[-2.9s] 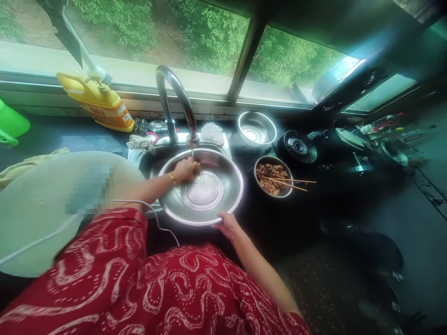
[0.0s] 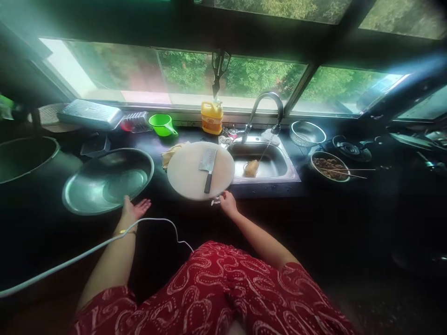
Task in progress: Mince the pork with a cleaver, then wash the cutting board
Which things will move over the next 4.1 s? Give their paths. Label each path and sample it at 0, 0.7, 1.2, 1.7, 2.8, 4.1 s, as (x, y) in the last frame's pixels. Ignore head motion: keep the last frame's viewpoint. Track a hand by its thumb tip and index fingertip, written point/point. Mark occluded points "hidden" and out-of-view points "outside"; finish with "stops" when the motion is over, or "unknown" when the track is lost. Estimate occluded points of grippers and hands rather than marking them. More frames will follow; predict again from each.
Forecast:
yellow dish sponge: (251, 168) (251, 168) (256, 163) (246, 160) (259, 154) (242, 153)
black-handled cleaver: (207, 164) (239, 159) (272, 163) (265, 163) (265, 159) (262, 160)
right hand: (219, 196)/(219, 192) (239, 175)/(241, 175) (277, 175)/(280, 174) (273, 171)/(275, 171) (274, 165)/(273, 165) (277, 168)/(276, 168)

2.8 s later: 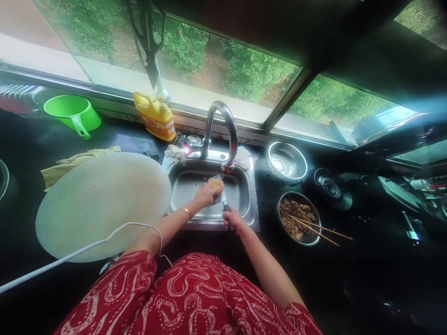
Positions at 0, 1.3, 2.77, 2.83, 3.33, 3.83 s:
yellow dish sponge: (216, 183) (196, 177) (203, 188) (202, 180) (213, 187) (221, 192)
black-handled cleaver: (221, 194) (213, 196) (220, 184) (221, 184) (221, 191) (218, 191)
left hand: (212, 195)/(217, 185) (198, 184)/(202, 176) (200, 196)/(209, 191) (199, 193)/(207, 188) (204, 196)/(215, 190) (212, 199)/(221, 192)
right hand: (223, 215)/(224, 211) (223, 223)/(225, 218) (222, 206)/(225, 202) (222, 206)/(226, 201) (225, 215)/(227, 210) (227, 220)/(228, 214)

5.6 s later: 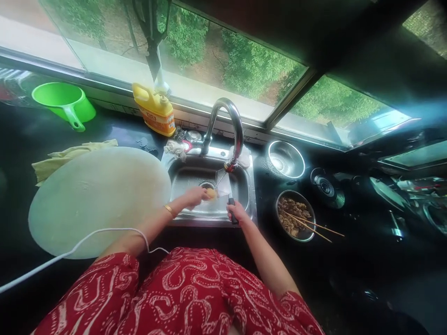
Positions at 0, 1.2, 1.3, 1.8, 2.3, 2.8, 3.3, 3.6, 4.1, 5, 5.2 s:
yellow dish sponge: hidden (221, 178) (223, 186) (201, 171) (220, 185) (204, 176) (218, 178) (217, 182) (225, 185) (215, 174) (221, 181)
black-handled cleaver: (224, 186) (223, 191) (223, 191) (220, 183) (212, 189) (212, 189) (212, 186) (215, 185) (216, 188) (225, 188) (221, 190)
right hand: (225, 207)/(228, 203) (226, 213)/(228, 209) (224, 209)/(226, 205) (237, 205)/(232, 199) (232, 206)/(225, 202) (230, 203)/(223, 200) (232, 202)/(225, 199) (234, 205)/(228, 200) (237, 207)/(230, 201) (228, 205)/(228, 204) (228, 209)/(226, 206)

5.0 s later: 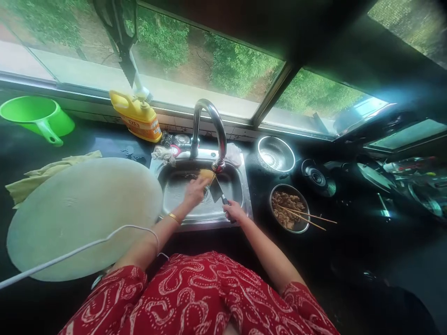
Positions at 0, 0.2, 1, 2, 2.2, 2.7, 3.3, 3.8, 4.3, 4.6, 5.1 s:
yellow dish sponge: (206, 176) (213, 182) (217, 186) (204, 174) (215, 189) (216, 190) (219, 186) (221, 188) (189, 187) (182, 184) (125, 195)
black-handled cleaver: (217, 189) (213, 192) (219, 190) (214, 192) (205, 193) (204, 194) (212, 184) (213, 188) (254, 215) (264, 217) (261, 216)
left hand: (201, 189)/(208, 181) (206, 193)/(213, 187) (204, 194)/(213, 188) (200, 189)/(209, 183) (207, 195)/(215, 193) (207, 196)/(216, 193) (211, 197)/(219, 190) (210, 195)/(220, 190) (190, 191)/(191, 180) (180, 191)/(180, 175) (119, 201)/(126, 181)
right hand: (222, 206)/(222, 205) (222, 210)/(220, 207) (228, 206)/(225, 203) (229, 210)/(225, 205) (231, 209)/(223, 203) (230, 208)/(222, 203) (220, 206)/(220, 204) (225, 210)/(224, 207) (267, 251)/(269, 239) (269, 250)/(273, 240) (117, 276)/(126, 268)

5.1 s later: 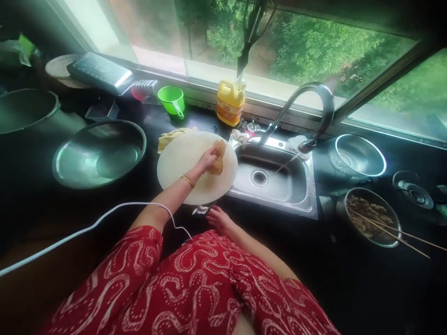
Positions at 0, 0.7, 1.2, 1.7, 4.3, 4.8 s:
yellow dish sponge: (218, 156) (220, 175) (265, 199) (268, 168) (296, 191) (291, 177)
round white cutting board: (197, 167) (217, 188) (264, 218) (283, 193) (275, 171) (275, 174)
left hand: (215, 159)/(219, 147) (217, 173)/(222, 164) (263, 199)/(270, 189) (269, 167)/(271, 160) (298, 193)/(298, 192) unknown
right hand: (209, 209)/(211, 208) (248, 215)/(247, 215) (284, 255)/(283, 257) (297, 226)/(298, 229) (294, 205)/(291, 211) (297, 204)/(294, 210)

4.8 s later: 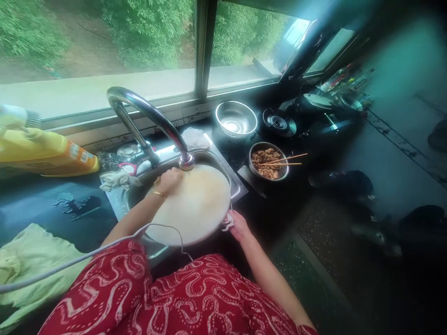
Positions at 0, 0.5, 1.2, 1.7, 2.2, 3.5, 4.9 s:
yellow dish sponge: (208, 183) (195, 175) (226, 171) (217, 187) (203, 213) (166, 199) (193, 209)
round white cutting board: (187, 205) (186, 205) (201, 211) (199, 218) (195, 215) (199, 222) (212, 227)
right hand: (227, 208)/(229, 213) (226, 207)/(229, 212) (227, 231)/(223, 236) (235, 241)/(233, 244) (224, 226)/(225, 231) (235, 240)/(236, 244) (252, 254)/(253, 257)

